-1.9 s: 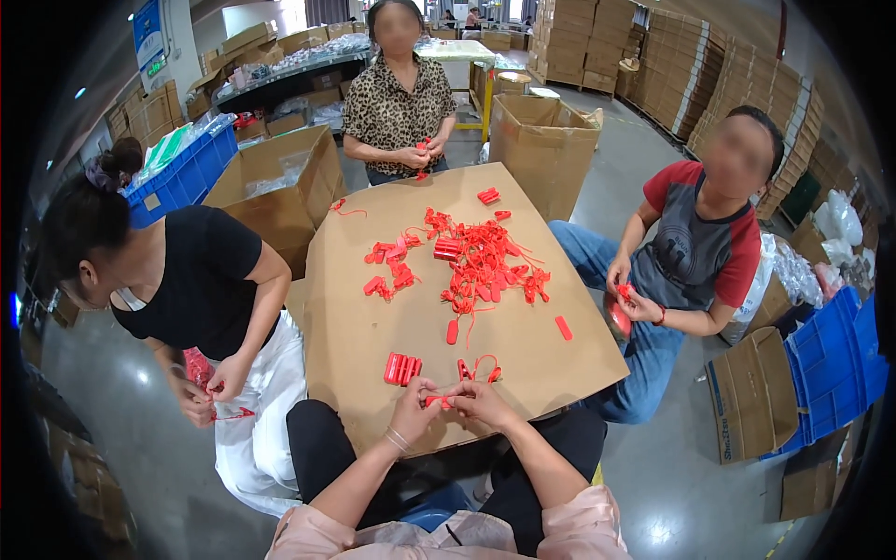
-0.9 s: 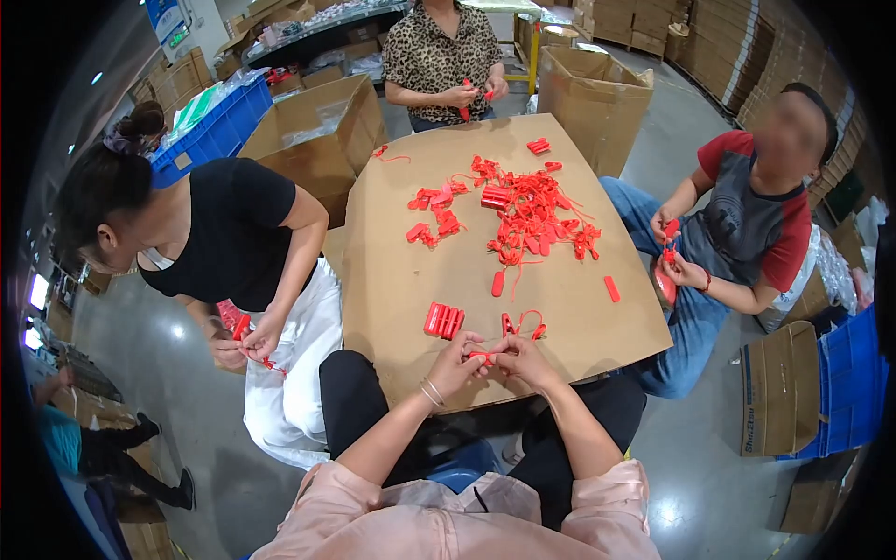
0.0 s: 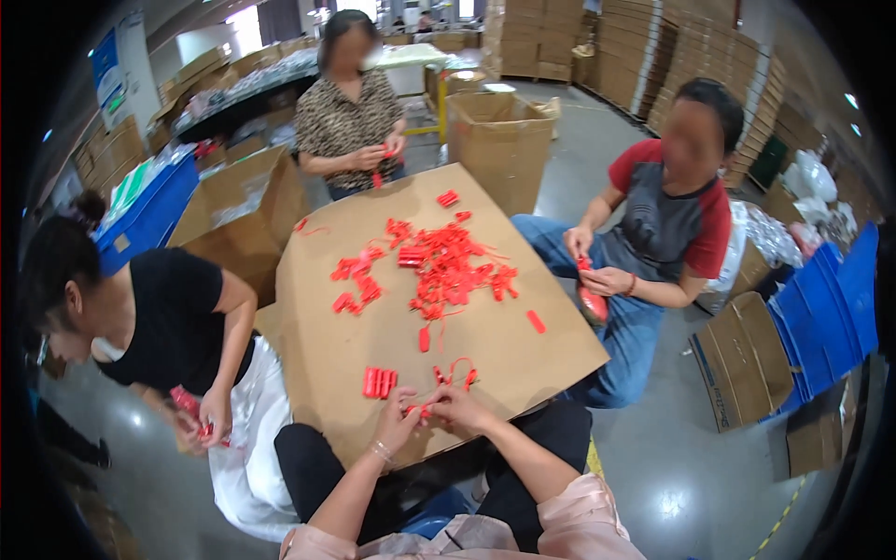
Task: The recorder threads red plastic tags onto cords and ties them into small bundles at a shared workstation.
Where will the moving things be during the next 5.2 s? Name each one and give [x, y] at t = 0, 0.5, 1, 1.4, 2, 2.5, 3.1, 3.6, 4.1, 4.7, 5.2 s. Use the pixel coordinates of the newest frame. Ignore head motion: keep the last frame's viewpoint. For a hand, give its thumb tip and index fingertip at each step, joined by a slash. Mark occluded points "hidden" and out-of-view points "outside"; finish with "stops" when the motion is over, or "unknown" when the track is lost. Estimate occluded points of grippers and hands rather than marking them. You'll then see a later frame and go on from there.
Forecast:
red plastic sleeve piece: [417, 410] [420, 407] [419, 407] [420, 402] [419, 393] [433, 393] [450, 393] [423, 376] [438, 384] [450, 414] [451, 409]
red cord with plastic tags: [459, 374] [467, 371] [471, 374] [470, 374] [470, 375] [442, 420] [432, 405] [425, 402] [429, 404] [436, 420] [429, 422]
left hand: [419, 409]/[413, 395] [425, 405]/[419, 391] [419, 404]/[415, 391] [420, 404]/[417, 392] [424, 396]/[427, 390] [428, 384]/[434, 383] [431, 401]/[432, 397] [411, 383]/[416, 388] [423, 384]/[431, 388] [436, 406]/[444, 411] [436, 403]/[441, 408]
right hand: [429, 410]/[429, 408] [432, 405]/[433, 401] [432, 409]/[436, 402] [428, 409]/[434, 404] [437, 395]/[436, 394] [441, 398]/[431, 390] [472, 361]/[465, 355] [446, 401]/[442, 401] [441, 422]/[440, 419] [446, 390]/[441, 390] [448, 380]/[443, 380]

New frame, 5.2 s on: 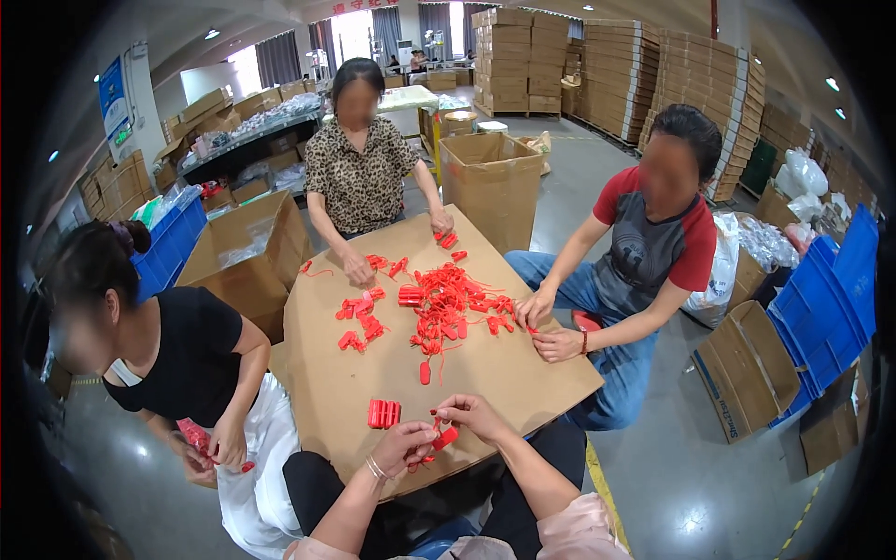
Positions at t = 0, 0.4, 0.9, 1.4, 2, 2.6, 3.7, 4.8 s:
red plastic sleeve piece: [445, 438] [424, 415] [417, 413] [423, 422] [430, 433] [429, 435] [440, 439] [430, 446]
red cord with plastic tags: [426, 451] [421, 444] [415, 435] [418, 440] [428, 440] [424, 441] [426, 451] [416, 453]
left hand: [430, 432]/[436, 437] [407, 411]/[413, 413] [405, 404]/[409, 411] [414, 416]/[418, 418] [429, 421]/[431, 420] [424, 422]/[427, 423] [427, 422]/[431, 429] [416, 439]/[421, 448]
right hand: [441, 411]/[437, 412] [428, 420]/[417, 418] [425, 412]/[424, 417] [427, 420]/[431, 416] [432, 414]/[434, 416] [432, 421]/[430, 421] [432, 416]/[430, 417] [438, 432]/[437, 441]

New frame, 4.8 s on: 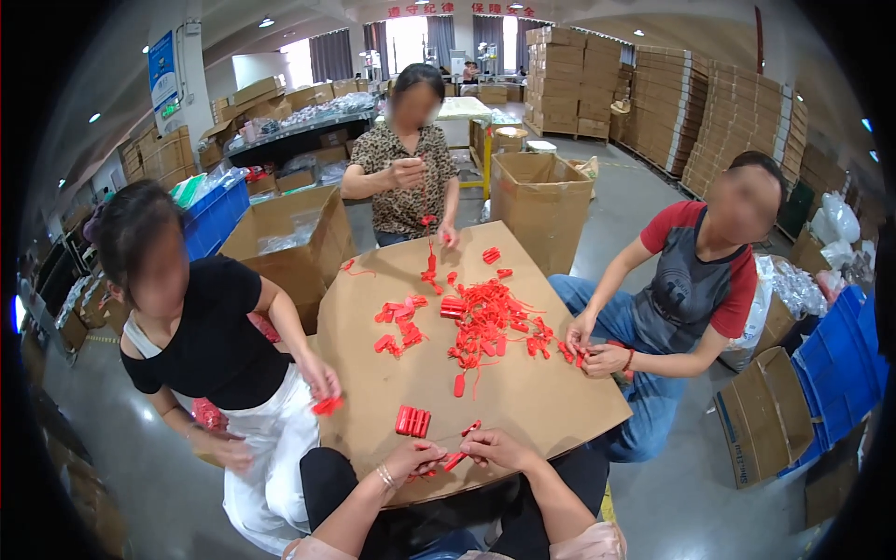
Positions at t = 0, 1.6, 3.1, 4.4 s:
red plastic sleeve piece: [455, 459] [453, 442] [444, 435] [397, 455]
left hand: [441, 450]/[444, 460] [451, 453]/[459, 450] [450, 436]/[443, 429] [405, 466]/[405, 460]
right hand: [466, 447]/[463, 455] [462, 433]/[463, 439] [463, 426]/[463, 433] [463, 427]/[461, 431]

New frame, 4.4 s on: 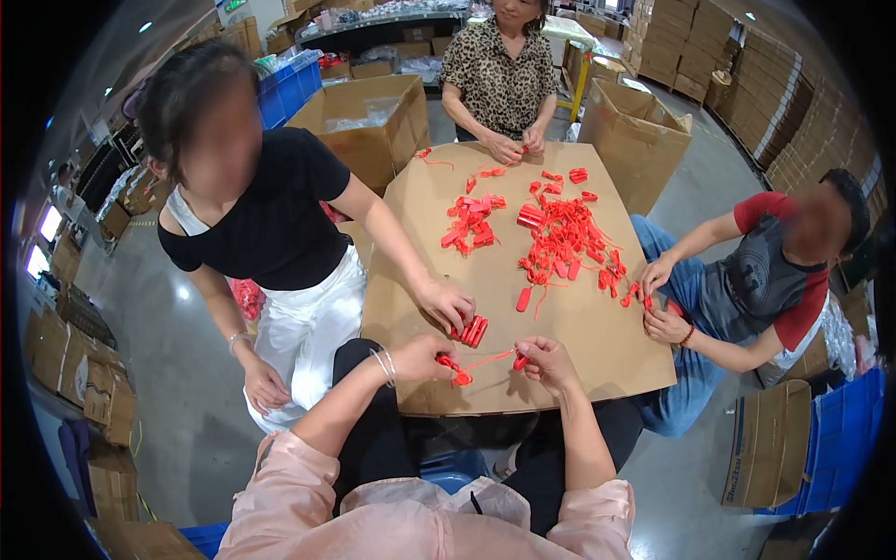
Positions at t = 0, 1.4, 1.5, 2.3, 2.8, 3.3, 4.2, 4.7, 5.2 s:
red plastic sleeve piece: [447, 361] [458, 381] [458, 380] hidden hidden hidden hidden hidden hidden
red cord with plastic tags: [487, 363] [477, 393] [476, 394] hidden hidden hidden hidden hidden hidden
red cord with plastic tags: [526, 293] [526, 293] [526, 293] [529, 293] [518, 332] [498, 372] [514, 365] [513, 371] [507, 369]
stack of red plastic sleeves: [470, 330] [470, 330] [470, 330] [470, 330] [468, 303] [470, 305] [464, 311] [464, 321] [455, 316]
left hand: [452, 375]/[452, 368] [467, 394]/[461, 393] [468, 393]/[462, 391] [472, 248]/[477, 251] [457, 311]/[443, 306] [463, 311]/[450, 310] [453, 303]/[445, 307] [455, 314]/[446, 316] [447, 315]/[439, 314]
right hand: [523, 346]/[519, 350] [484, 373]/[487, 375] [482, 374]/[485, 378] [535, 310]/[544, 303] [507, 375]/[511, 377] [486, 402]/[478, 402] [527, 347]/[525, 350] [524, 353]/[523, 355] [518, 353]/[517, 355]

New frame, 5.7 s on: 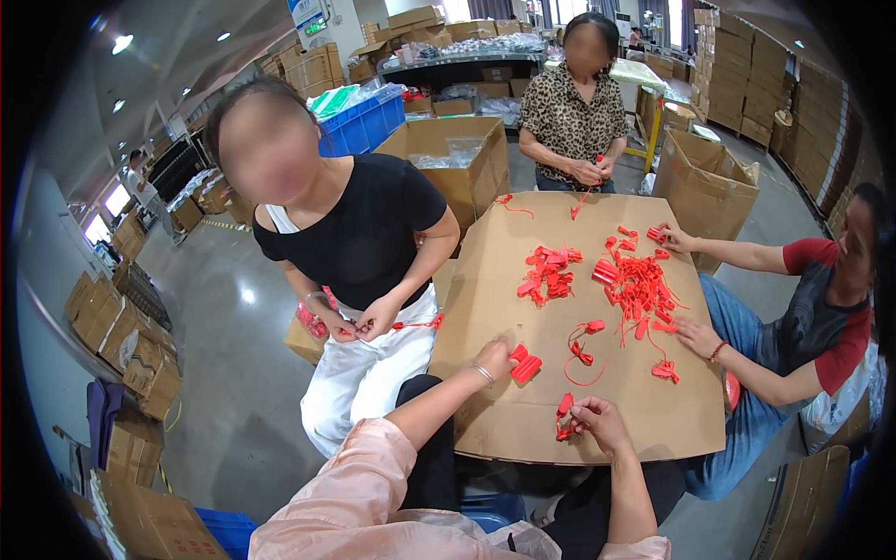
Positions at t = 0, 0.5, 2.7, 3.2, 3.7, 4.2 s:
left hand: [515, 357]/[507, 350] [514, 362]/[506, 357] [527, 382]/[524, 376] [530, 399]/[535, 397] [530, 405]/[537, 404] [531, 407]/[539, 405]
right hand: [575, 407]/[574, 409] [572, 407]/[569, 410] [566, 411]/[566, 413] [564, 406]/[562, 408] [557, 418]/[559, 416] [556, 419]/[558, 417]

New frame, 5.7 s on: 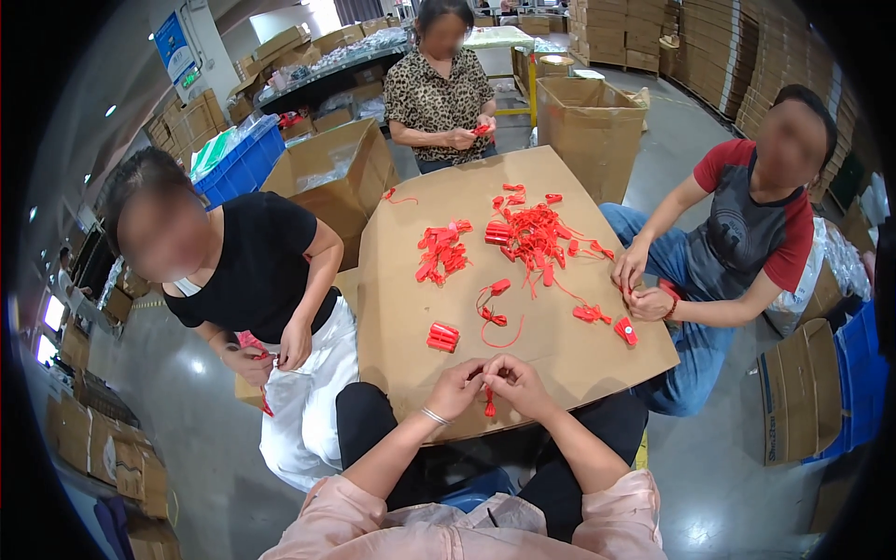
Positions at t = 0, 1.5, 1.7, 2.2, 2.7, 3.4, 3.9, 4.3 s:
red cord with plastic tags: [490, 403] [460, 388] [457, 391] [461, 382] [458, 392] [455, 391] [456, 390] [476, 408]
red plastic sleeve piece: hidden [491, 364] [488, 371] [482, 361] [485, 367] [482, 368] [481, 375] [485, 396]
left hand: [483, 376]/[489, 362] [467, 369]/[470, 369] [473, 373]/[472, 371] [460, 358]/[453, 360] [469, 375]/[463, 373] [458, 366]/[460, 373] [460, 364]/[466, 371] [482, 379]/[486, 387]
right hand: [487, 381]/[490, 380] [520, 345]/[519, 347] [515, 348]/[516, 349] [516, 346]/[515, 348] [515, 348]/[510, 340] [511, 353]/[507, 349] [500, 369]/[499, 365] [492, 378]/[488, 378]

